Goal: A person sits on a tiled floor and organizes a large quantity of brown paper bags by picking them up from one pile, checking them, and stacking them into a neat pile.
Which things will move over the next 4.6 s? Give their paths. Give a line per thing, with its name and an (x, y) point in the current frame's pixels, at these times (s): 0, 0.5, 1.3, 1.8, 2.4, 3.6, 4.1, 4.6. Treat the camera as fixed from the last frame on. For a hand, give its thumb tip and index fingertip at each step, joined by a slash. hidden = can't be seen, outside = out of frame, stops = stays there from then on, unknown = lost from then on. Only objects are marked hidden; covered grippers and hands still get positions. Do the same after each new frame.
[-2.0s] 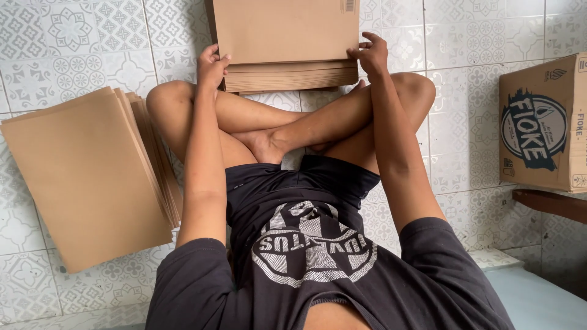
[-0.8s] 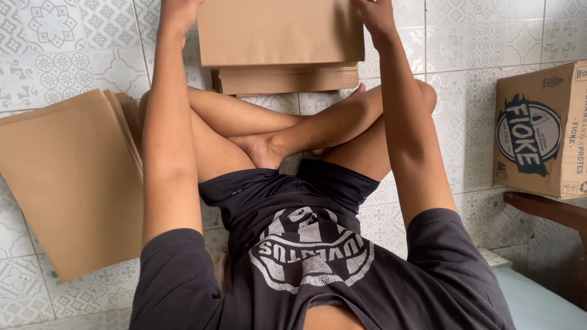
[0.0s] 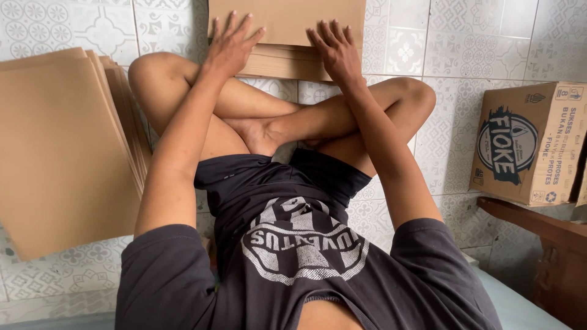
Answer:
brown paper bag: (286, 16) (287, 18) (271, 5) (275, 17) outside (118, 110) (138, 84) (149, 122)
left hand: (250, 45)/(264, 27) (224, 23)/(212, 6) (196, 24)/(203, 15) (192, 19)/(193, 1) (311, 19)/(298, 14) unknown
right hand: (324, 47)/(310, 26) (303, 69)/(309, 34) (211, 66)/(211, 29) (313, 51)/(333, 27) (334, 53)/(348, 32) (172, 141)/(186, 84) (186, 116)/(222, 68) (180, 132)/(169, 102)

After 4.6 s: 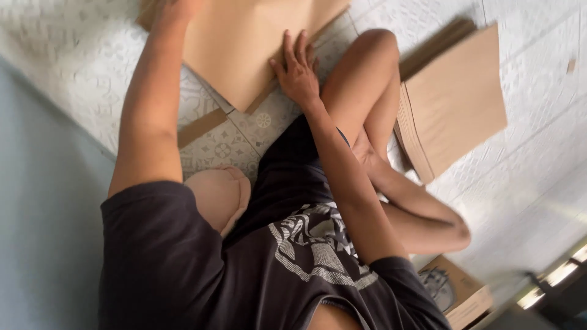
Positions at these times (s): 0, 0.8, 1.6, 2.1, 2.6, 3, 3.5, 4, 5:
brown paper bag: (252, 32) (228, 19) stops
brown paper bag: (454, 99) (428, 106) (418, 94) (414, 86) (412, 88) (411, 88) (433, 86) (424, 87) (429, 90)
left hand: outside (393, 72)/(400, 66) (377, 66)/(387, 47) (367, 61)/(368, 37) (374, 69)/(382, 47) (362, 55)/(373, 35) (382, 40)/(387, 29) (373, 62)/(388, 29) (383, 51)/(387, 48)

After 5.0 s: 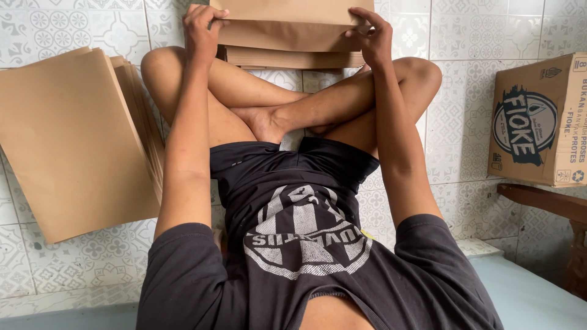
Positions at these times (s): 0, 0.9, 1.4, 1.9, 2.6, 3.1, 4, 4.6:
brown paper bag: (292, 11) (291, 6) (287, 0) outside (287, 9) (288, 15) (290, 9) (286, 9)
left hand: (228, 20)/(225, 15) (282, 50)/(279, 12) (295, 37)/(298, 17) (281, 31)/(289, 29) (261, 43)/(262, 23) (256, 44)/(261, 35) (237, 48)/(224, 30) (222, 36)/(202, 11)
right hand: (342, 36)/(350, 11) (337, 43)/(340, 4) (331, 44)/(337, 14) (308, 32)/(308, 29) (324, 38)/(329, 14) (318, 49)/(322, 22) (307, 64)/(318, 25) (346, 39)/(360, 20)

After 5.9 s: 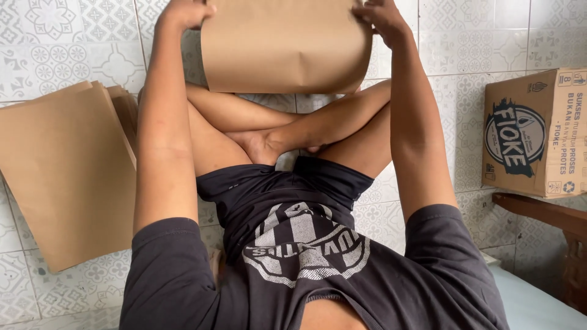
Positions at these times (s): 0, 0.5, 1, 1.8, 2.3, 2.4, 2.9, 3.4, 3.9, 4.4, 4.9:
brown paper bag: (286, 39) (278, 43) (273, 21) (279, 29) (276, 26) (278, 26) (283, 26) (281, 20) stops
right hand: (355, 9)/(357, 3) (352, 80)/(345, 29) (329, 41)/(336, 6) (329, 49)/(339, 17) (329, 44)/(335, 22) (331, 42)/(336, 23) (316, 59)/(324, 23) (299, 60)/(295, 21) (288, 56)/(289, 36) (283, 54)/(285, 43) (307, 49)/(310, 48)

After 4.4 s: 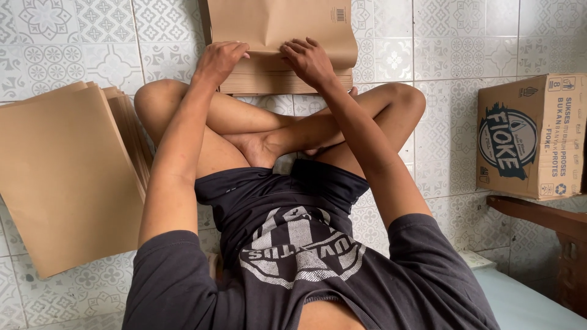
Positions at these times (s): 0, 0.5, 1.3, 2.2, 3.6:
brown paper bag: (281, 26) (278, 27) (277, 33) (282, 34) (278, 44)
left hand: (243, 52)/(239, 55) (241, 52)/(240, 56) (231, 46)/(232, 48) (238, 59)/(249, 35) (252, 69)/(257, 53)
right hand: (280, 58)/(282, 48) (303, 53)/(307, 53) (340, 50)/(341, 52) (348, 47)/(339, 41) (305, 81)/(305, 52)

